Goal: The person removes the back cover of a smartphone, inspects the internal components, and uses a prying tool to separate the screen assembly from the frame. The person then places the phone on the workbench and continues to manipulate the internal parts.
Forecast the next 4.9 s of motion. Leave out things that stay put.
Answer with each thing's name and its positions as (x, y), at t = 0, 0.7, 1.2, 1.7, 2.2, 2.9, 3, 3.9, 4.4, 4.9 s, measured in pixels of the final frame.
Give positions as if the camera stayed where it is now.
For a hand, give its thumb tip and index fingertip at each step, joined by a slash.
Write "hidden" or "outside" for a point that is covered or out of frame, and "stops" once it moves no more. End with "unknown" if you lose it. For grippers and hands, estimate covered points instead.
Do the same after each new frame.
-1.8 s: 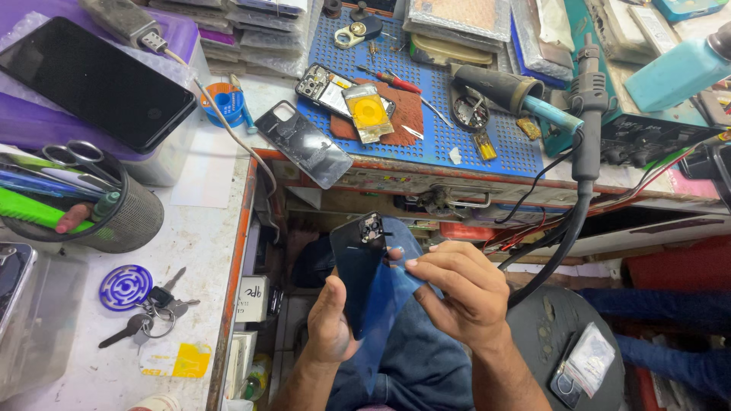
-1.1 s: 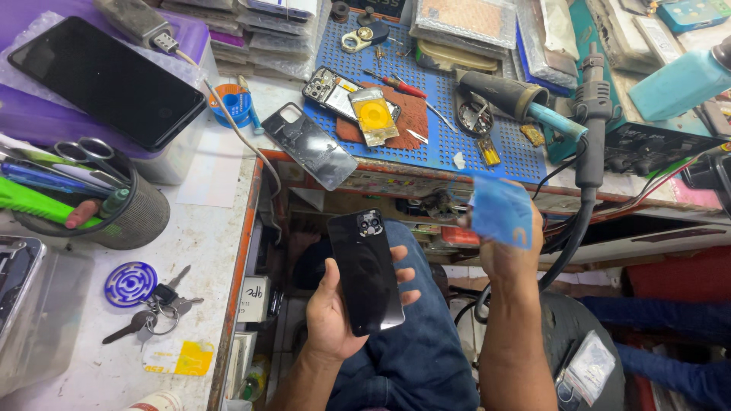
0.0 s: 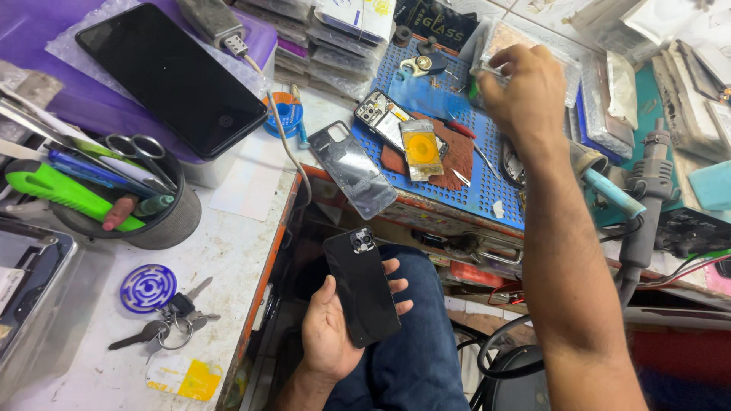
black glossy phone back panel: (361, 287) (368, 290) (369, 290) (372, 291) (372, 282) (350, 256) (352, 253) (379, 270) (392, 266) (395, 266)
yellow and black wireless charging coil sheet: (421, 150) (420, 148) (449, 146) (456, 270) (436, 293) (420, 271) (416, 268) (412, 273) (408, 273) (405, 272)
left hand: (326, 274)/(376, 255) (336, 277)/(383, 259) (334, 276)/(381, 257) (340, 275)/(384, 267) (351, 269)/(378, 259) (331, 247)/(357, 233) (333, 248)/(357, 232) (362, 263)/(360, 240) (378, 271)/(380, 237) (378, 296)/(380, 235)
right hand: (477, 78)/(494, 68) (422, 154)/(439, 132) (458, 151)/(460, 127) (457, 281)/(465, 279) (451, 294)/(446, 284) (438, 265)/(429, 255) (433, 266)/(427, 255) (430, 272)/(433, 259) (426, 274)/(429, 259) (422, 274)/(427, 256)

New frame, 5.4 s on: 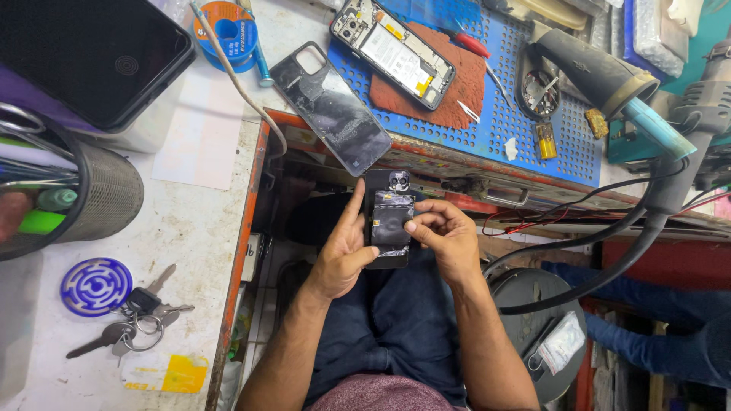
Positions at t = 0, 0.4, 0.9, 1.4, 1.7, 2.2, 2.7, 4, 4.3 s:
black glossy phone back panel: (385, 217) (386, 217) (385, 217) (387, 208) (389, 213) (390, 217) (388, 220) (394, 229) (390, 227)
yellow and black wireless charging coil sheet: (392, 224) (392, 224) (394, 223) (399, 232) (399, 247) (392, 259) (400, 271) (424, 232) (449, 208)
left hand: (375, 254)/(363, 181) (364, 254)/(365, 181) (367, 250)/(362, 180) (367, 247)/(356, 181) (370, 245)/(357, 178) (374, 244)/(357, 176) (385, 243)/(352, 180) (391, 247)/(366, 187) (385, 246)/(361, 185)
right hand: (410, 225)/(417, 207) (411, 226)/(418, 208) (411, 225)/(416, 206) (416, 239)/(417, 221) (416, 256)/(417, 247) (411, 269)/(411, 260) (416, 278)/(417, 269) (444, 235)/(446, 218) (470, 210)/(476, 194)

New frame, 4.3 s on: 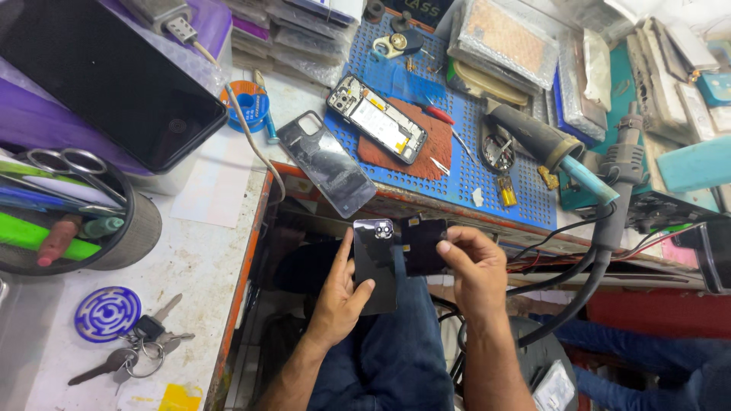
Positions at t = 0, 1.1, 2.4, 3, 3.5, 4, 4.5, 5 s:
yellow and black wireless charging coil sheet: (425, 245) (392, 83) (370, 88) (369, 88) (360, 96) (363, 109) stops
opened phone with exposed internals: (377, 120) (377, 120) (377, 120) (377, 120) (377, 120) (371, 118) (368, 114) (364, 111)
right hand: (443, 247)/(447, 233) (411, 82)/(413, 71) (389, 92)/(391, 81) (390, 95)/(390, 82) (377, 113)/(380, 94) (378, 127)/(389, 96) (370, 134)/(385, 96) (371, 144)/(389, 94)

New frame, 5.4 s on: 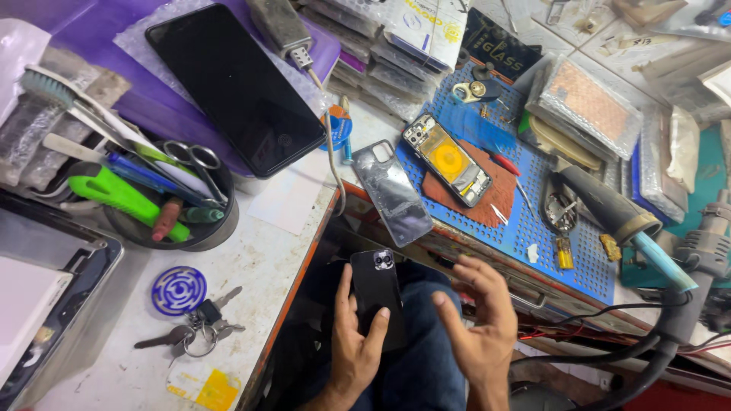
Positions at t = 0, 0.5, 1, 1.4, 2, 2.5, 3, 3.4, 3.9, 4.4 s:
black glossy phone back panel: (378, 299) (329, 312) (251, 301) (262, 292) (262, 293) (256, 295) stops
yellow and black wireless charging coil sheet: (449, 160) (449, 160) (449, 160) (449, 160) (449, 160) (440, 167) (460, 182) (454, 318) (454, 348) (446, 363)
opened phone with exposed internals: (447, 160) (447, 160) (447, 160) (447, 160) (447, 160) (438, 166) (457, 181) (450, 313) (453, 347) (442, 360)
left hand: (384, 313)/(349, 268) (329, 369)/(279, 302) (300, 374)/(295, 309) (313, 363)/(298, 305) (311, 360)/(298, 303) (338, 355)/(307, 293) (380, 344)/(362, 291) (427, 319)/(422, 280) (430, 344)/(431, 307) (421, 361)/(424, 324)
right hand: (438, 296)/(461, 267) (376, 313)/(372, 304) (306, 299)/(306, 292) (327, 279)/(310, 285) (402, 271)/(421, 237) (434, 210)/(494, 140) (446, 218)/(517, 165) (429, 343)/(515, 313) (482, 386)/(496, 356) (533, 258)/(540, 243)

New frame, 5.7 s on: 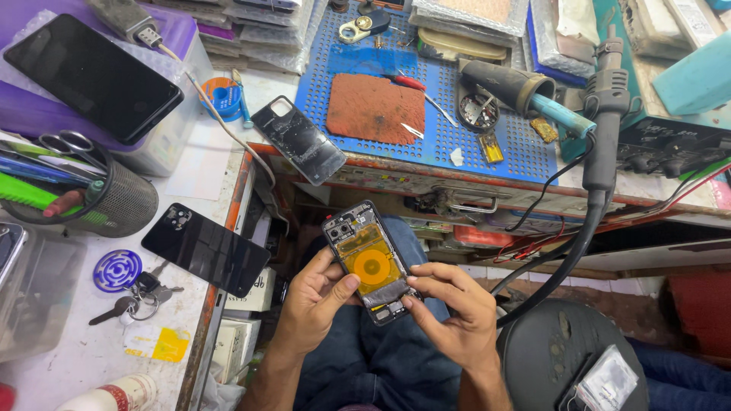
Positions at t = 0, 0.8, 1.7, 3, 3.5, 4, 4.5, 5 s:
yellow and black wireless charging coil sheet: (371, 265) (375, 267) (376, 270) (376, 272) (379, 275) (381, 275) (382, 278) (384, 280)
opened phone with exposed internals: (370, 263) (372, 265) (373, 269) (374, 271) (378, 273) (379, 273) (380, 276) (382, 278)
left hand: (355, 276)/(360, 241) (359, 280)/(362, 244) (359, 284)/(362, 251) (362, 286)/(363, 253) (368, 290)/(367, 253) (369, 290)/(368, 254) (369, 292)/(369, 257) (371, 296)/(371, 260)
right hand: (406, 300)/(415, 278) (412, 297)/(413, 282) (411, 298)/(414, 284) (427, 305)/(423, 282) (408, 274)/(407, 248) (408, 274)/(407, 250) (408, 276)/(407, 253) (410, 281)/(411, 257)

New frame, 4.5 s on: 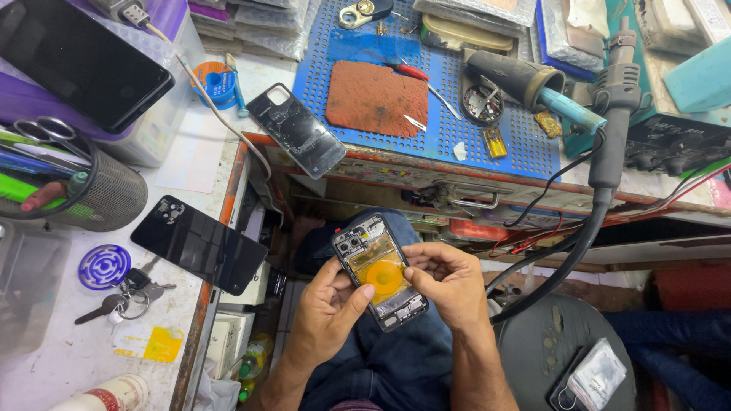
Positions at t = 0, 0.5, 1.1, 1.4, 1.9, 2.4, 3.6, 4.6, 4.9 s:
yellow and black wireless charging coil sheet: (383, 275) (385, 278) (390, 285) (391, 288) (374, 270) (370, 263) (363, 256) stops
opened phone with exposed internals: (380, 273) (383, 275) (387, 282) (388, 285) (370, 268) (368, 262) (361, 255) stops
left hand: (370, 290)/(369, 253) (372, 294)/(371, 257) (378, 300)/(378, 263) (377, 302)/(379, 262) (361, 282)/(362, 251) (358, 275)/(355, 241) (353, 267)/(351, 238) (354, 265)/(352, 236) (351, 261)/(351, 235)
right hand: (408, 273)/(407, 249) (410, 278)/(411, 253) (412, 269)/(407, 239) (407, 269)/(403, 239) (425, 276)/(420, 249) (415, 280)/(416, 256) (409, 298)/(405, 286) (411, 298)/(411, 284) (400, 296)/(398, 285)

